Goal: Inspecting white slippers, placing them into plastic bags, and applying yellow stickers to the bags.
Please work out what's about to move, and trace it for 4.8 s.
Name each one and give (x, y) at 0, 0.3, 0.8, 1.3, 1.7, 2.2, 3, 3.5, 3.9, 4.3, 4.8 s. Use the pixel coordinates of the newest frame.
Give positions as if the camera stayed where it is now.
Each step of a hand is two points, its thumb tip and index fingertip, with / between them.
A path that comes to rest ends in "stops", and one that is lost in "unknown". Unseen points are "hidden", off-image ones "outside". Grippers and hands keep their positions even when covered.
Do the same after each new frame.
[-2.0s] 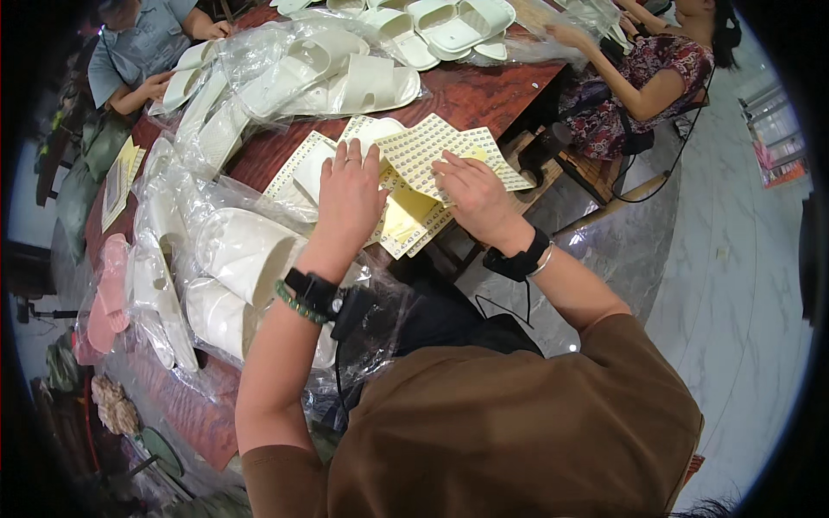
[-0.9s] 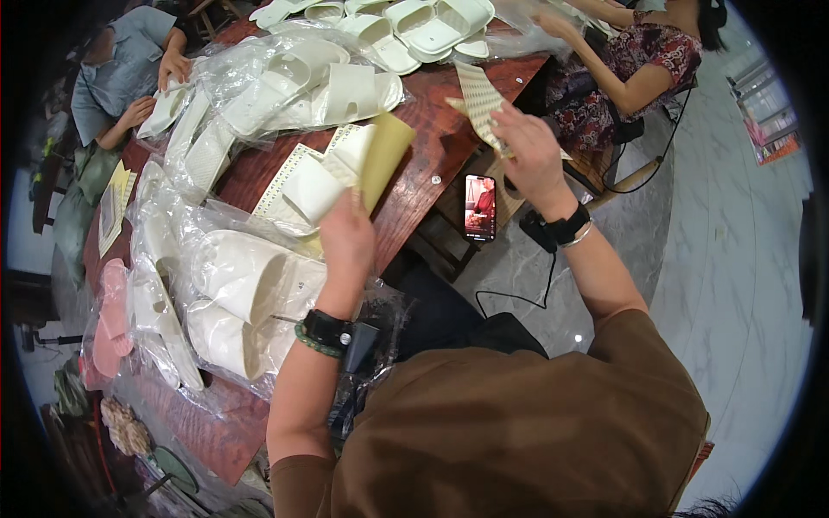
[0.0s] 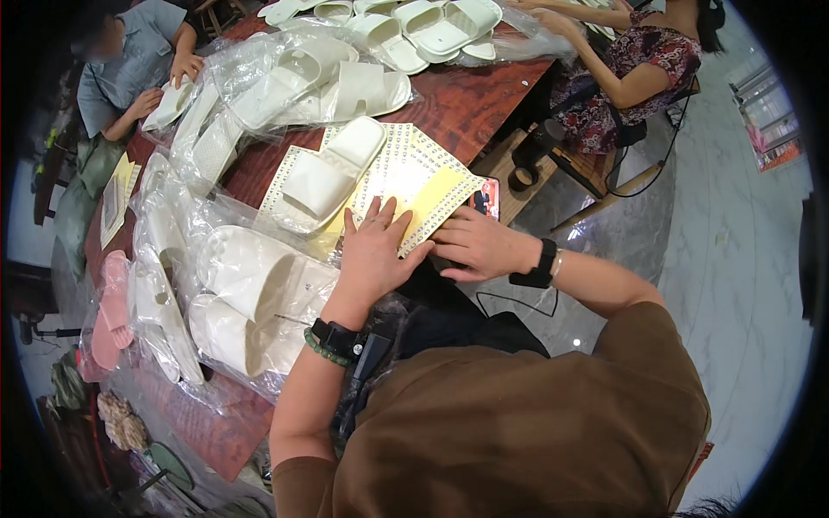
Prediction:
small white slipper: (332, 174) (332, 174) (324, 178) (372, 168) (377, 146) (402, 154) (397, 163) stops
clear plastic bag: (285, 311) (285, 311) (285, 311) (285, 311) (285, 311) (285, 311) (285, 311) (285, 311) (285, 311) (296, 338) (293, 308)
yellow sticker sheet with peeled middle strip: (430, 201) (425, 200) (436, 230) stops
yellow sticker sheet with peeled edge: (285, 197) (285, 197) (285, 197) (285, 197) (330, 182) (376, 215) (381, 198) stops
left hand: (421, 244)/(406, 212) (428, 255)/(414, 220) (308, 313)/(294, 276) (305, 314)/(296, 288) (339, 216)/(335, 190) (389, 259)/(375, 245) (218, 356)/(189, 335) (236, 365)/(214, 350) (234, 361)/(214, 344) (230, 357)/(213, 340) (218, 322)/(201, 305)
right hand: (445, 267)/(444, 250) (463, 188)/(455, 176) (338, 202)/(325, 174) (378, 186)/(374, 155) (382, 159)/(385, 135) (405, 170)/(408, 144) (420, 338)/(405, 341) (405, 376)/(368, 363) (395, 370)/(351, 349) (371, 366)/(319, 357) (336, 337)/(278, 316)

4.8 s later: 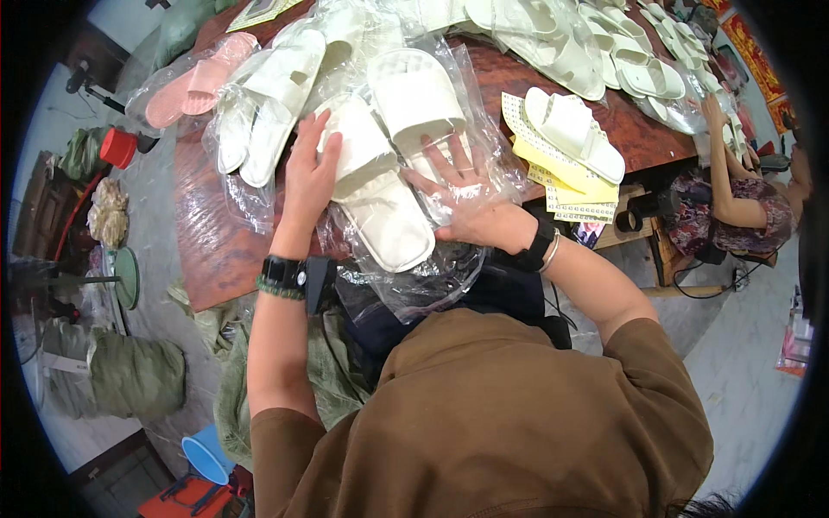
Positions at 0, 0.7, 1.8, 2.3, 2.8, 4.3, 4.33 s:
clear plastic bag: (402, 184) (424, 169) (414, 177) (423, 178) stops
left hand: (337, 139)/(326, 115) (366, 189)/(341, 141) (355, 232)/(349, 212) (356, 215)/(352, 208) (362, 221)/(358, 196) (500, 240)/(521, 226) (502, 241)/(523, 228)
right hand: (434, 231)/(405, 172) (442, 219)/(414, 163) (424, 253)/(404, 216) (432, 274)/(416, 242) (492, 319)/(474, 300) (597, 198)/(602, 194) (597, 197)/(603, 193)

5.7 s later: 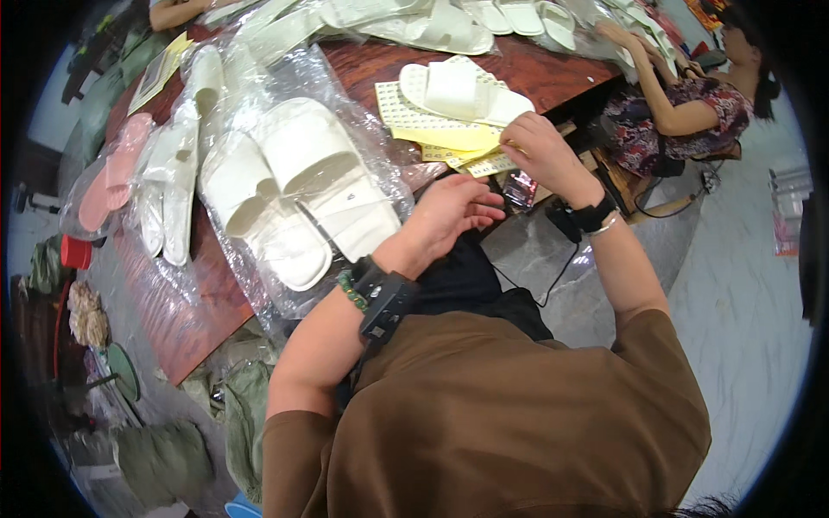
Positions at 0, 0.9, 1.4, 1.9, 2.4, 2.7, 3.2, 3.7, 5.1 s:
yellow sticker sheet with peeled middle strip: (482, 157) (481, 128) (480, 127) (480, 124) (476, 138) (462, 153) (464, 160) (473, 166) (480, 150)
left hand: (484, 186)/(487, 185) (474, 196)/(482, 199) (472, 185)/(480, 190) (470, 174)/(483, 182) (468, 173)/(479, 186) (467, 158)/(474, 173) (452, 170)/(469, 179) (450, 179)/(463, 188) (250, 230)/(231, 200)
right hand: (506, 149)/(508, 141) (496, 129)/(499, 121) (497, 127)/(501, 121) (497, 124)/(496, 116) (499, 142)/(502, 134) (497, 164)/(502, 156) (497, 163)/(498, 156) (503, 173)/(495, 154) (463, 147)/(449, 125)

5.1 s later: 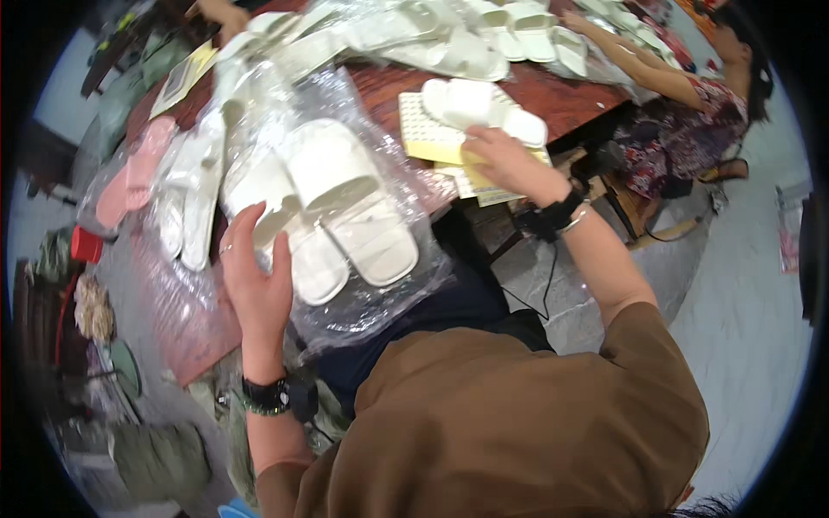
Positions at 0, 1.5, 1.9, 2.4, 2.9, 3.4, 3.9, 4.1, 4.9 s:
pair of white slippers: (316, 210) (316, 210) (315, 195) (329, 207) (349, 228) (383, 276) (413, 85) (299, 198) (330, 213)
clear plastic bag: (330, 231) (330, 231) (324, 214) (335, 225) (336, 225) (330, 198) (340, 235) stops
left hand: (273, 238)/(257, 209) (261, 246)/(246, 219) (252, 198)/(242, 178) (268, 195)/(254, 182) (263, 203)/(255, 187) (281, 201)/(243, 180) (295, 210)/(246, 181) (247, 208)/(244, 192) (304, 190)/(287, 144)
right hand: (478, 169)/(465, 148) (361, 261)/(339, 225) (302, 239)/(294, 200) (320, 254)/(310, 211) (333, 256)/(336, 236) (409, 284)/(415, 276) (433, 190)/(401, 182) (302, 217)/(321, 204) (414, 299)/(390, 271)

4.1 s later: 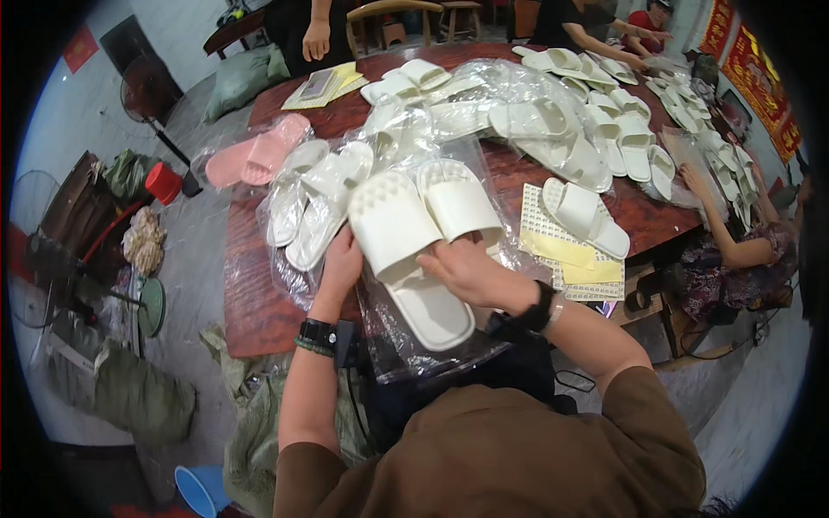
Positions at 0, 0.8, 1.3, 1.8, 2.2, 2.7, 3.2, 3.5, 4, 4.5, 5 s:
pair of white slippers: (427, 246) (440, 268) stops
yellow sticker sheet with peeled middle strip: (589, 276) (589, 276) (589, 276) (589, 276) (589, 276) (583, 280) (584, 289) (583, 284) (583, 265) (596, 258) (596, 260)
left hand: (369, 233)/(368, 219) (433, 241)/(430, 197) (442, 255)/(437, 205) stops
right hand: (430, 264)/(443, 259) (493, 362)/(482, 334) (499, 353)/(486, 332) (536, 231)/(533, 226) (554, 236)/(552, 230) (591, 293)/(592, 287) (622, 259)/(654, 249) (613, 264)/(636, 258) (611, 248)/(624, 237) (570, 287)/(571, 282) (565, 289)/(570, 285)

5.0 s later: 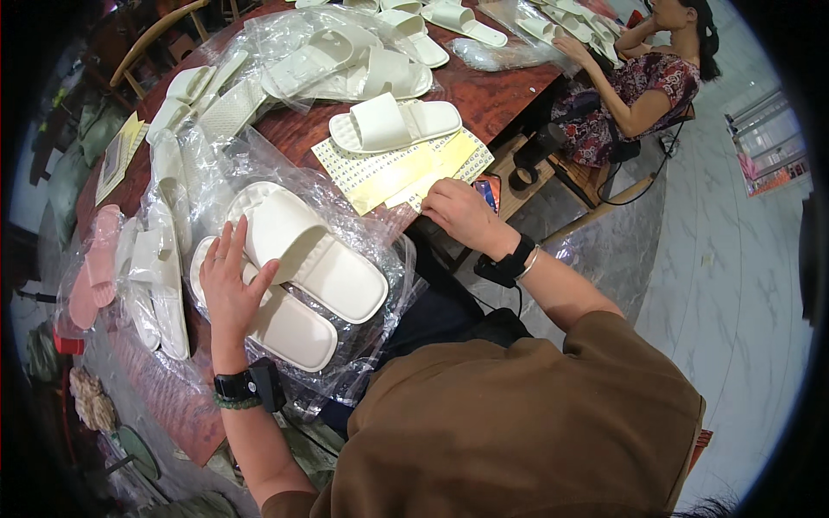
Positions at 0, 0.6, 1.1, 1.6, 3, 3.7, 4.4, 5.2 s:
right hand: (427, 215)/(430, 209) (429, 217)/(433, 210) (446, 222)/(447, 216) (373, 268)/(374, 265) (284, 300)/(279, 296) (290, 299)/(291, 305) (442, 252)/(443, 249) (441, 205)/(435, 194)

